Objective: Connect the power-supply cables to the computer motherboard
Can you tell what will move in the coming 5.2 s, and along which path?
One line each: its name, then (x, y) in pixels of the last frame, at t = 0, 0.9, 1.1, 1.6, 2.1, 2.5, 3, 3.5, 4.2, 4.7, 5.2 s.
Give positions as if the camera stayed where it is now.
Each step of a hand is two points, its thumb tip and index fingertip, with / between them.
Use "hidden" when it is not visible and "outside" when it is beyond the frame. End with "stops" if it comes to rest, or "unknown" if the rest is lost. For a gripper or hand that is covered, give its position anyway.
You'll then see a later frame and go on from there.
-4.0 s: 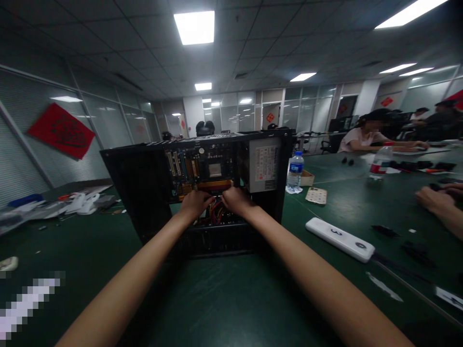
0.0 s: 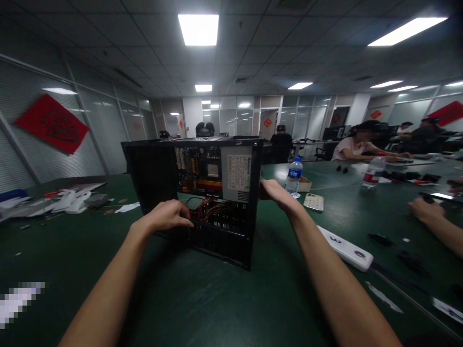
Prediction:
black computer case: (199, 198) (202, 205) (200, 207) (199, 207) (197, 206) (197, 207) (197, 200) (199, 198) (196, 194) (207, 193) (209, 194)
multicolored power cable bundle with connector: (205, 209) hidden hidden hidden hidden (178, 222) (204, 210) (204, 210) (204, 210) (204, 210) (220, 211)
right hand: (259, 181)/(258, 192) (248, 194)/(246, 208) (247, 198)/(247, 214) (244, 199)/(247, 215) (247, 191)/(246, 216) (248, 192)/(245, 215) (252, 179)/(239, 197) (259, 183)/(243, 192) (260, 176)/(251, 189) unknown

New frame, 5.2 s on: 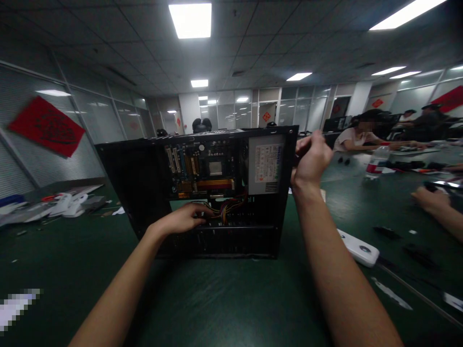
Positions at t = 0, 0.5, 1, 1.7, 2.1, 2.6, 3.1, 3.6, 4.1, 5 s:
multicolored power cable bundle with connector: (216, 211) (207, 211) (204, 209) (195, 204) (196, 203) (193, 207) (192, 206) (192, 204) (197, 203) (202, 210)
left hand: (206, 222)/(215, 217) (197, 209)/(204, 208) (198, 211)/(205, 210) (200, 213)/(207, 190) (206, 206)/(210, 181) (203, 201)/(208, 178) (200, 194)/(202, 179) (201, 191)/(199, 177) (203, 187)/(200, 177) (205, 190)/(208, 186)
right hand: (319, 132)/(305, 149) (219, 217)/(221, 221) (213, 198)/(216, 212) (207, 194)/(207, 208) (214, 190)/(207, 197) (205, 188)/(202, 187) (206, 185)/(204, 184) (206, 180)/(205, 178) (209, 179)/(208, 174) (215, 195)/(204, 188)

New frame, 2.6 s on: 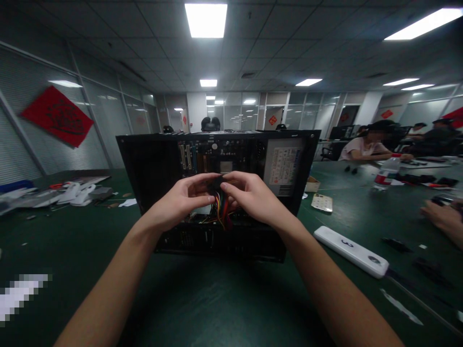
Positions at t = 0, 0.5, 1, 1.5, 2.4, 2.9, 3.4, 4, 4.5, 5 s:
multicolored power cable bundle with connector: (221, 200) (217, 200) (215, 199) (218, 198) (219, 206) (219, 207) (221, 206) (225, 205) stops
left hand: (218, 198)/(221, 175) (214, 191)/(215, 176) (216, 188)/(213, 174) (217, 184)/(214, 174) (217, 188)/(219, 184) (213, 197)/(221, 191) (209, 197)/(211, 194) (216, 197)/(219, 196) stops
right hand: (220, 185)/(215, 184) (221, 182)/(218, 181) (221, 177)/(218, 176) (223, 176)/(220, 172) (225, 193)/(214, 185) (224, 197)/(214, 190) (232, 196)/(226, 195) (235, 202)/(231, 200) stops

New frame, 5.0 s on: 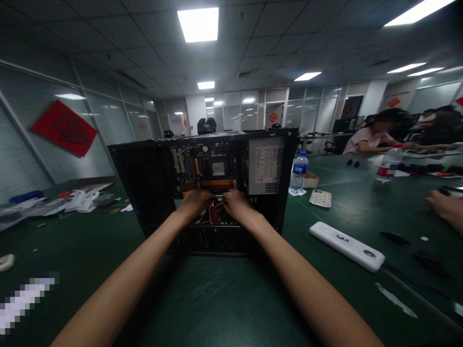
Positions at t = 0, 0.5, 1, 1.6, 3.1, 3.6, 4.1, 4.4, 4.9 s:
right hand: (227, 204)/(224, 202) (227, 204)/(224, 202) (226, 205)/(222, 203) (223, 195)/(219, 197) (231, 199)/(227, 199) stops

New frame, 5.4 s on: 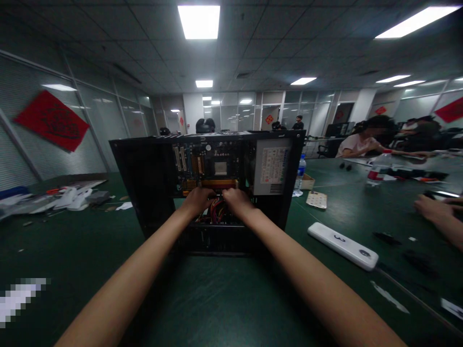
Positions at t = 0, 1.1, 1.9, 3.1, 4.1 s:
left hand: (215, 199)/(216, 197) (211, 198)/(214, 196) (211, 199)/(213, 196) (210, 198)/(213, 198) (207, 192)/(208, 192)

